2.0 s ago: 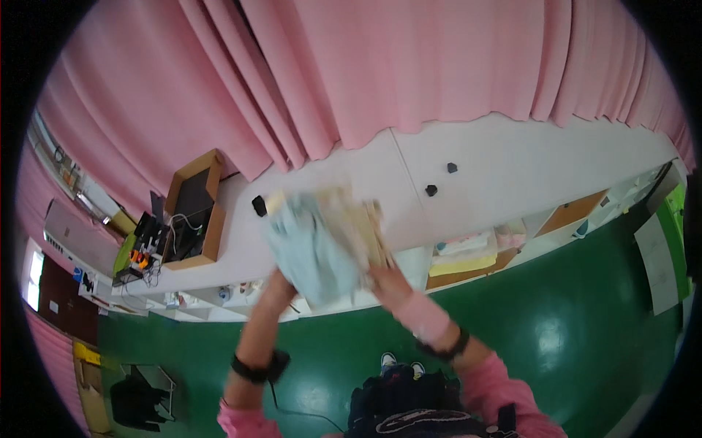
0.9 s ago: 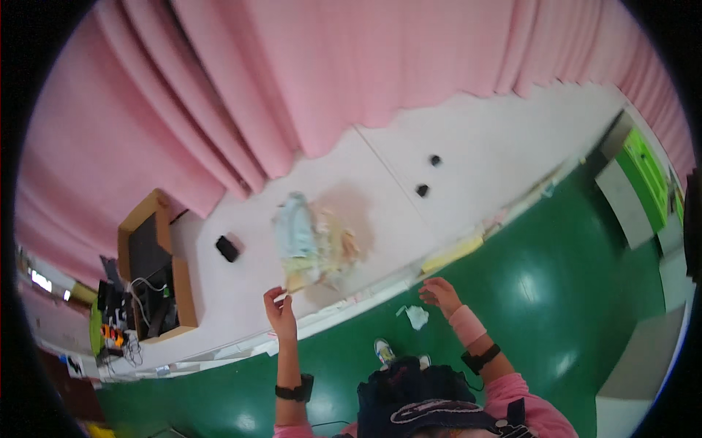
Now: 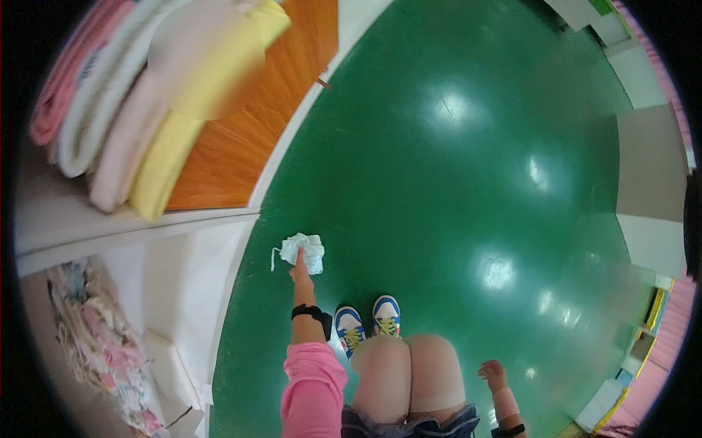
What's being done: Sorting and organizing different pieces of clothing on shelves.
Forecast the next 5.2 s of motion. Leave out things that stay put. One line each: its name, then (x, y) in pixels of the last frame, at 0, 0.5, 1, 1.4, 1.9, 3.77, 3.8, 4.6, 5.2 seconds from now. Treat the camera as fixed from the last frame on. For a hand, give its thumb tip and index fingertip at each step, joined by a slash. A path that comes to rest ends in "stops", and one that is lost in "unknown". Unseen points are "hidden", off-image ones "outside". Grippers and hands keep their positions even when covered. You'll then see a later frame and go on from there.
small light blue baby bonnet: (304, 252) (283, 340) hidden hidden hidden hidden hidden hidden hidden
left hand: (300, 249)/(297, 263) (274, 345)/(267, 351) unknown
right hand: (485, 365)/(484, 364) (491, 395)/(484, 394) unknown

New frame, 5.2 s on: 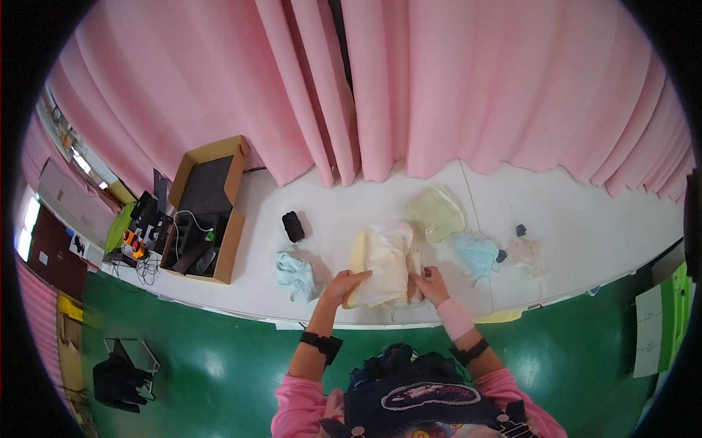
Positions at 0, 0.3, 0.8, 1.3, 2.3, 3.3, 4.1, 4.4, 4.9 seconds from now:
crumpled light blue garment: (295, 274) (295, 274) (295, 274) (293, 279) (317, 274) (295, 273) stops
folded white blanket with yellow trim: (380, 264) (375, 262) (382, 242) (380, 242) (380, 242) (384, 239) (372, 266) (364, 262) (345, 269)
folded peach and green cloth: (416, 277) (410, 279) (463, 275) stops
left hand: (369, 273)/(366, 275) (361, 270)/(362, 268) (376, 248)/(372, 252) (284, 280)/(271, 275) (316, 268)/(317, 267) (376, 260)/(377, 263) (353, 289)/(338, 273) (356, 290)/(344, 274) (325, 290)/(315, 284)
right hand: (412, 276)/(424, 270) (407, 279)/(409, 276) (482, 282)/(484, 277) (400, 293)/(403, 281) (345, 289)/(349, 287) (406, 256)/(419, 250) (406, 291)/(420, 286) (371, 278)/(381, 272) (455, 278)/(470, 275)

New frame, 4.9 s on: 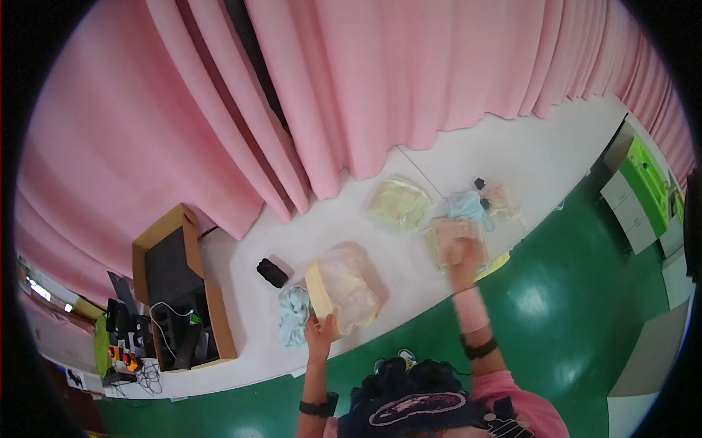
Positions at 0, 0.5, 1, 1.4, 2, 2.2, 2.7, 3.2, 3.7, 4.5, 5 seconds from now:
folded peach and green cloth: (454, 241) (439, 243) (400, 251) (407, 249) stops
stack of colorful patterned baby linens: hidden hidden hidden hidden (360, 332) (360, 332) (352, 340) (369, 349) (370, 353) (361, 360) (359, 368)
left hand: (332, 318)/(319, 317) (317, 333)/(319, 334) (315, 340)/(320, 340) (346, 364)/(349, 361) (364, 377)/(363, 375) (350, 350)/(348, 341) (330, 334)/(326, 332) (350, 354)/(349, 352) (349, 356)/(347, 356) (346, 374)/(340, 365) (347, 389)/(340, 378)
right hand: (447, 250)/(459, 241) (450, 246)/(452, 242) (424, 245)/(435, 231) (464, 305)/(462, 303) (421, 362)/(421, 362) (394, 337)/(396, 335) (364, 313)/(367, 313) (406, 331)/(416, 325) (394, 341)/(391, 342) (383, 355)/(381, 347) (388, 365)/(386, 355)

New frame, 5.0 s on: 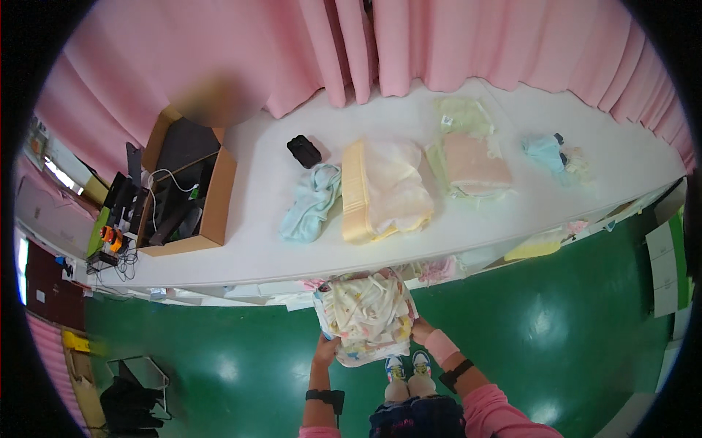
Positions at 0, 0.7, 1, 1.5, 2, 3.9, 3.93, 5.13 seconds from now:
stack of colorful patterned baby linens: (366, 314) (416, 345) (571, 289) (642, 178) (612, 165) stops
stack of folded pink and cream baby clothes: (435, 269) (435, 269) (435, 269) (435, 269) (435, 269) (434, 269) (434, 270) (674, 289)
left hand: (341, 338)/(337, 323) (365, 363)/(362, 340) (497, 310)/(488, 282) (609, 187)/(598, 178) (598, 172)/(579, 175) (401, 260)/(396, 255) (401, 262)/(396, 256) (649, 274)/(646, 275)
right hand: (399, 324)/(401, 311) (452, 355)/(457, 322) (573, 322)/(573, 290) (646, 203)/(639, 187) (617, 177)/(609, 171) (435, 256)/(444, 245) (432, 259)/(439, 249) (647, 311)/(648, 299)

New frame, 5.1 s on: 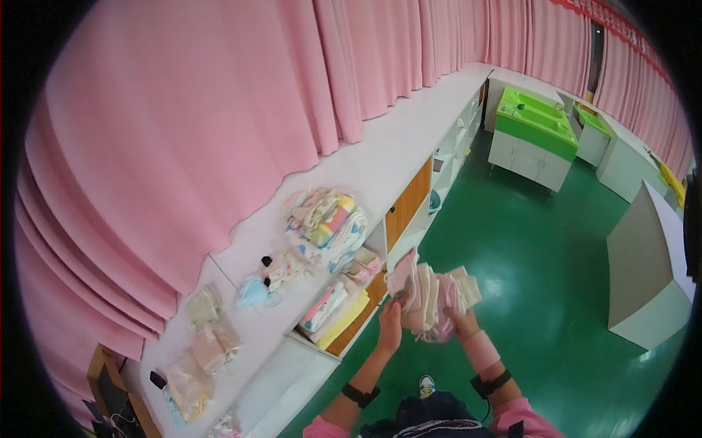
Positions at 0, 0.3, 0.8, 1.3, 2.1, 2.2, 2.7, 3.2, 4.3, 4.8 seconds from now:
stack of folded pink and cream baby clothes: (432, 297) (431, 215) (372, 167) (363, 181) (367, 177) stops
bundle of pink and white clothes: (225, 427) (225, 427) (225, 427) (225, 427) (225, 427) (225, 427) (225, 427) (225, 427) outside outside
left hand: (397, 303)/(407, 296) (401, 221)/(405, 216) (366, 172)/(359, 169) (370, 199)/(359, 197) outside outside outside outside outside outside
right hand: (447, 310)/(451, 290) (447, 221)/(443, 211) (389, 165)/(384, 167) (381, 183)/(382, 173) (375, 364)/(364, 366) (355, 390)/(348, 391) outside outside (270, 411)/(271, 412) (272, 430)/(270, 430)

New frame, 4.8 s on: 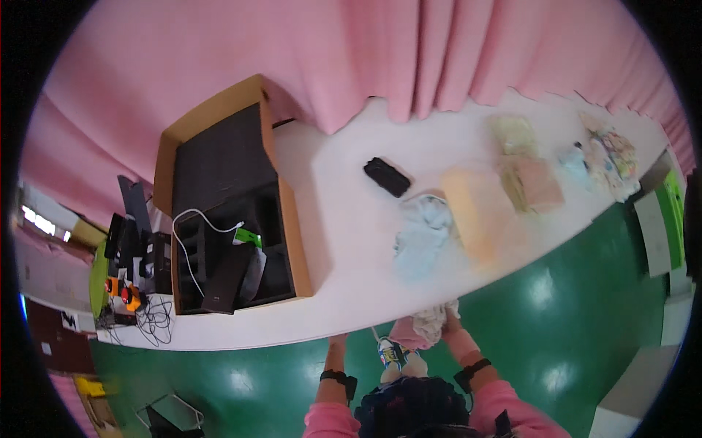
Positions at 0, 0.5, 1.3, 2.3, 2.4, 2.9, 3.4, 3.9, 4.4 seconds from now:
bundle of pink and white clothes: (422, 326) (528, 360) (617, 356) (677, 186) (673, 174) (646, 162) stops
left hand: (345, 327)/(339, 319) (482, 342)/(487, 341) (606, 347)/(605, 333) (668, 186)/(664, 176) (666, 173)/(661, 165) (639, 174)/(633, 167) (644, 247)/(640, 246) (627, 350)/(623, 350) (592, 403)/(587, 405)
right hand: (445, 306)/(435, 304) (550, 369)/(539, 357) (616, 363)/(615, 354) (677, 190)/(672, 185) (674, 175)/(669, 170) (646, 164)/(642, 157) (650, 196)/(649, 196) (644, 267)/(642, 267) (613, 314)/(611, 313)

